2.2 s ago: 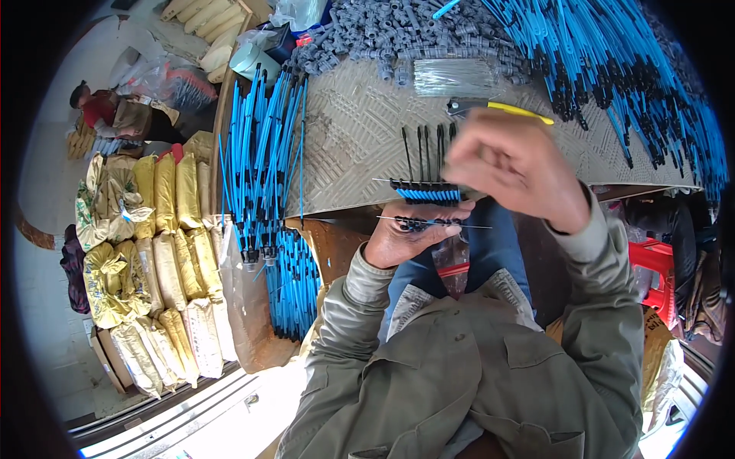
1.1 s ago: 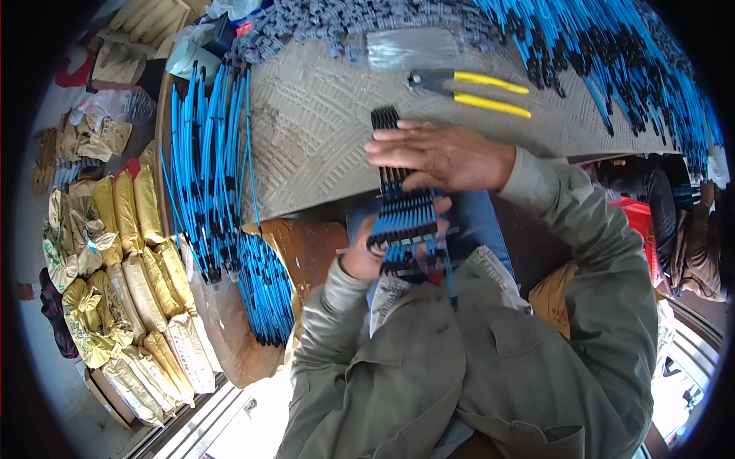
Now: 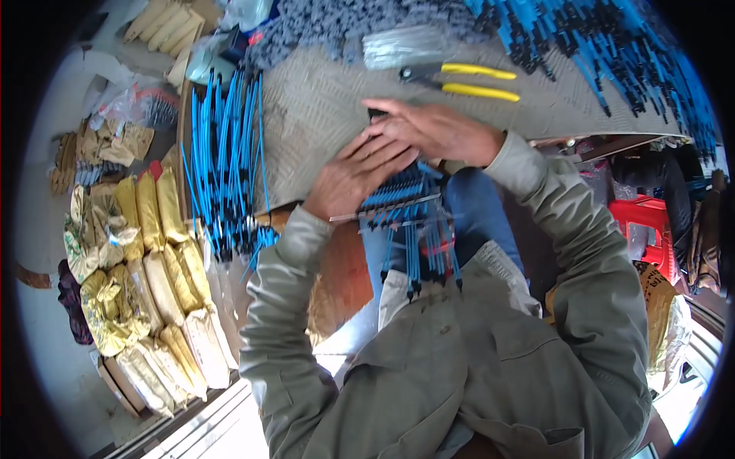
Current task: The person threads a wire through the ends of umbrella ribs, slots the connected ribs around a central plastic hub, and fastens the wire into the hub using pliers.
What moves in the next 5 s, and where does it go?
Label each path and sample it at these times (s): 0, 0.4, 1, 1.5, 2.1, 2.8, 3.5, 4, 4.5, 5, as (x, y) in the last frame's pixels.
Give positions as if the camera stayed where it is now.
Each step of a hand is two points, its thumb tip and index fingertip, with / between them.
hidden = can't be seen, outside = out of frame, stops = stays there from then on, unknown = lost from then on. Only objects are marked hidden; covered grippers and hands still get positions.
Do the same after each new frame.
bundle of blue and black umbrella ribs: (402, 195) (404, 188) (403, 198) (401, 203) (416, 198) (417, 197) (419, 196) (409, 206) (403, 193) (394, 190)
thin metal wire: hidden hidden (414, 96) (409, 96) (405, 96) (397, 97) (389, 103) (368, 118) stops
left hand: (393, 192)/(412, 144) (385, 181)/(416, 148) (380, 184)/(417, 149) (379, 184)/(417, 148) (388, 199)/(417, 145) unknown
right hand: (389, 130)/(367, 102) (408, 28)/(414, 32) (440, 96)/(433, 93) (438, 96)/(426, 94) (425, 90)/(420, 88) (418, 91)/(411, 87) (420, 89)/(415, 84) (452, 229)/(443, 217) (440, 233)/(428, 216) (435, 236)/(425, 222)

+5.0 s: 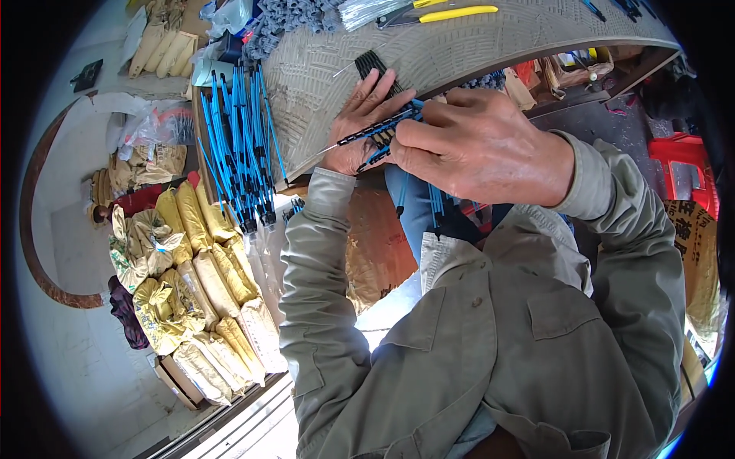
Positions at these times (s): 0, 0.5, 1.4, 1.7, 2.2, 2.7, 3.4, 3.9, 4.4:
bundle of blue and black umbrella ribs: (388, 129) (381, 127) (409, 109) (406, 108) (482, 129) (490, 116) (481, 126) (478, 132) (475, 149)
gray plastic hub: hidden hidden hidden hidden hidden hidden (316, 43) (399, 115) (413, 122)
left hand: (414, 147)/(412, 93) (408, 141)/(413, 93) (423, 120)/(407, 91) (422, 124)/(410, 96) (492, 159)/(477, 101) (517, 170)/(517, 158) (315, 43)/(307, 30) (396, 126)/(386, 94) (393, 130)/(408, 95)
right hand: (430, 159)/(412, 144) (414, 168)/(390, 152) (422, 94)/(413, 58) (393, 134)/(363, 91) (431, 141)/(406, 118) (466, 110)/(451, 107) (466, 130)/(450, 125) (464, 145)/(452, 145) (456, 163)/(439, 153)

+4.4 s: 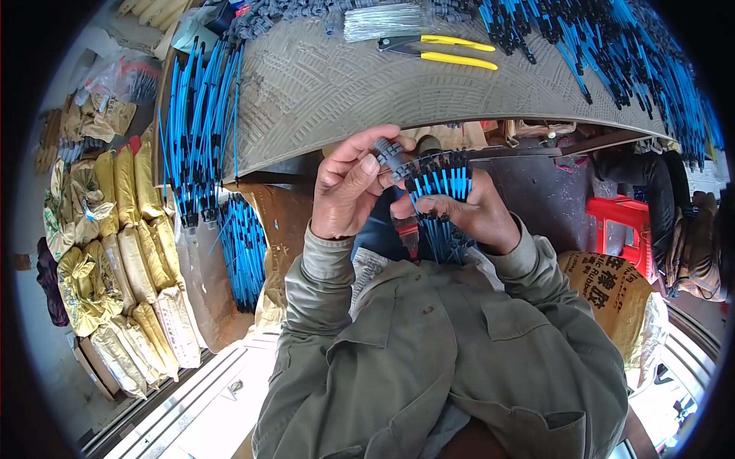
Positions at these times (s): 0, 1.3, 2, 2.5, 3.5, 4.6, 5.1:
bundle of blue and black umbrella ribs: (440, 195) (446, 195) (452, 200) (437, 194) (429, 216) (422, 232) (424, 235)
gray plastic hub: (390, 156) (404, 148) (414, 155) (395, 153) (382, 192) (379, 220) (385, 227)
left hand: (371, 161)/(391, 128) (412, 181)/(392, 129) (422, 187)/(407, 142) (394, 169)/(388, 136) (370, 208)/(386, 165) (370, 233)/(387, 194) (367, 236)/(394, 204)
right hand: (421, 204)/(405, 190) (427, 196)/(422, 188) (438, 206)/(427, 189) (421, 197)/(414, 167) (414, 218)/(411, 185) (410, 232)/(410, 215) (416, 248)/(406, 222)

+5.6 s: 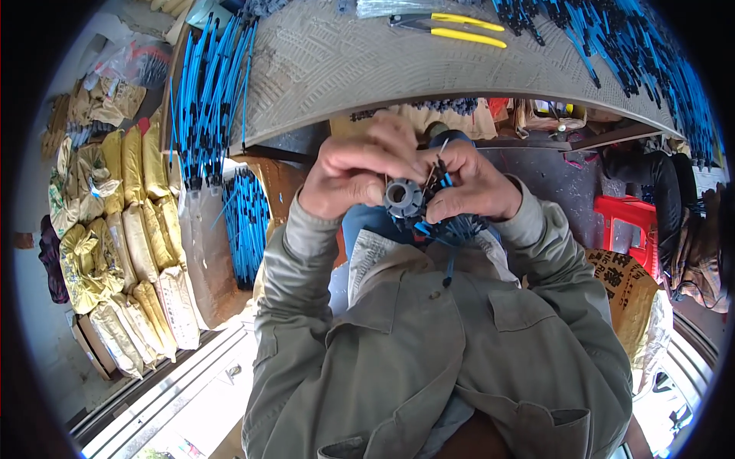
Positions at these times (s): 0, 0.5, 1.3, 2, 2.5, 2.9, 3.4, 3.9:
bundle of blue and black umbrella ribs: (439, 212) (492, 204) (437, 181) (435, 146) (436, 141) (428, 159) (414, 161) (404, 163)
gray plastic hub: (402, 197) (459, 160) (403, 139) (389, 108) (403, 122) (373, 132) (368, 133) (355, 147)
left hand: (381, 205)/(411, 176) (472, 209)/(486, 147) (417, 167)/(414, 120) (396, 128)/(391, 93) (416, 146)/(410, 108) (395, 146)/(382, 112) (381, 148)/(376, 118) (373, 159)/(365, 120)
right hand: (423, 218)/(421, 204) (472, 192)/(472, 166) (414, 170)/(438, 161) (419, 143)/(422, 127) (429, 161)/(430, 133) (416, 169)/(420, 141) (423, 157)/(407, 127) (418, 179)/(403, 151)

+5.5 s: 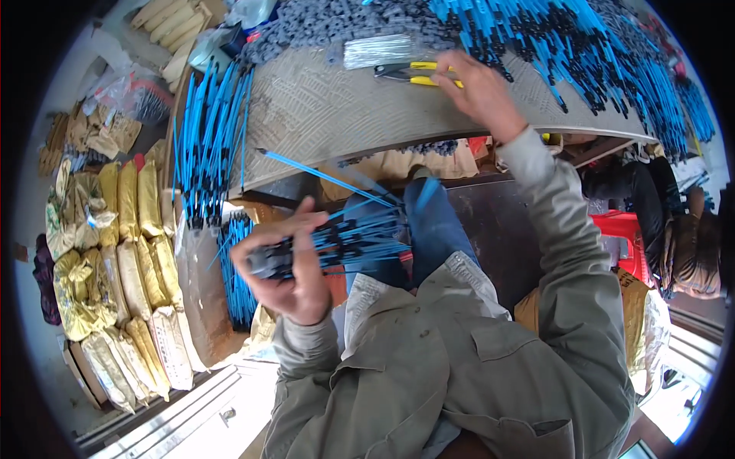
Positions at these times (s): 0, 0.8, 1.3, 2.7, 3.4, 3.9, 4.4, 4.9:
bundle of blue and black umbrella ribs: (345, 241) (300, 245) (299, 239) (324, 261) (323, 256) (322, 248) (333, 249) (318, 275)
gray plastic hub: (264, 262) (292, 238) (295, 228) (307, 268) (312, 259) (303, 247) (309, 241) (301, 275)
yellow-handled pliers: (418, 73) (348, 171) (358, 187) (389, 259) (404, 235) (370, 286) (363, 181) (356, 246)
left hand: (307, 232)/(277, 230) (316, 230)/(292, 214) (313, 231)/(288, 214) (352, 307)/(346, 237) (361, 291)/(338, 226) (325, 315)/(347, 227) (372, 257)/(299, 187) (353, 261)/(325, 229)
right hand: (430, 87)/(433, 77) (364, 133)/(344, 127) (370, 156)/(359, 145) (446, 273)/(402, 221) (459, 233)/(431, 213) (421, 274)/(436, 329) (350, 224)/(340, 215) (374, 242)/(360, 232)

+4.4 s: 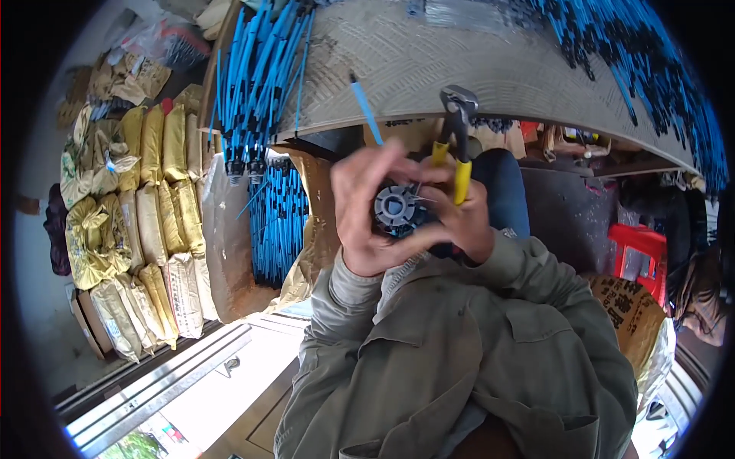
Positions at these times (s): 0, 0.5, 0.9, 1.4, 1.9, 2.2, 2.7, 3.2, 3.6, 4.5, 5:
bundle of blue and black umbrella ribs: (411, 218) (390, 244) (382, 237) (375, 224) (388, 253) (378, 236) (389, 232) (387, 225) (391, 220) (387, 223) (392, 217)
gray plastic hub: (395, 207) (370, 242) (351, 245) (355, 226) (362, 262) (341, 243) (361, 237) (359, 232) (366, 223) (341, 220) (344, 217)
yellow-handled pliers: (454, 149) (440, 219) (462, 188) (459, 193) (466, 251) (456, 232) (473, 233) (461, 200) (460, 202) (457, 204) (466, 197)
left hand: (460, 236)/(395, 142) (430, 234)/(408, 194) (414, 233)/(391, 222) (405, 217)/(388, 207) (423, 296)/(412, 226) (412, 290)/(397, 212) (417, 281)/(406, 203) (430, 266)/(406, 196) (429, 255)/(400, 193) (411, 256)/(385, 197) (413, 263)/(390, 194)
right hand: (427, 191)/(417, 179) (453, 217)/(443, 204) (476, 160)/(466, 147) (470, 162)/(468, 155) (507, 268)/(485, 233) (520, 285)/(472, 231) (517, 258)/(492, 191) (519, 205)/(487, 175) (494, 221)/(482, 188) (488, 225)/(482, 193) (503, 224)/(493, 193)

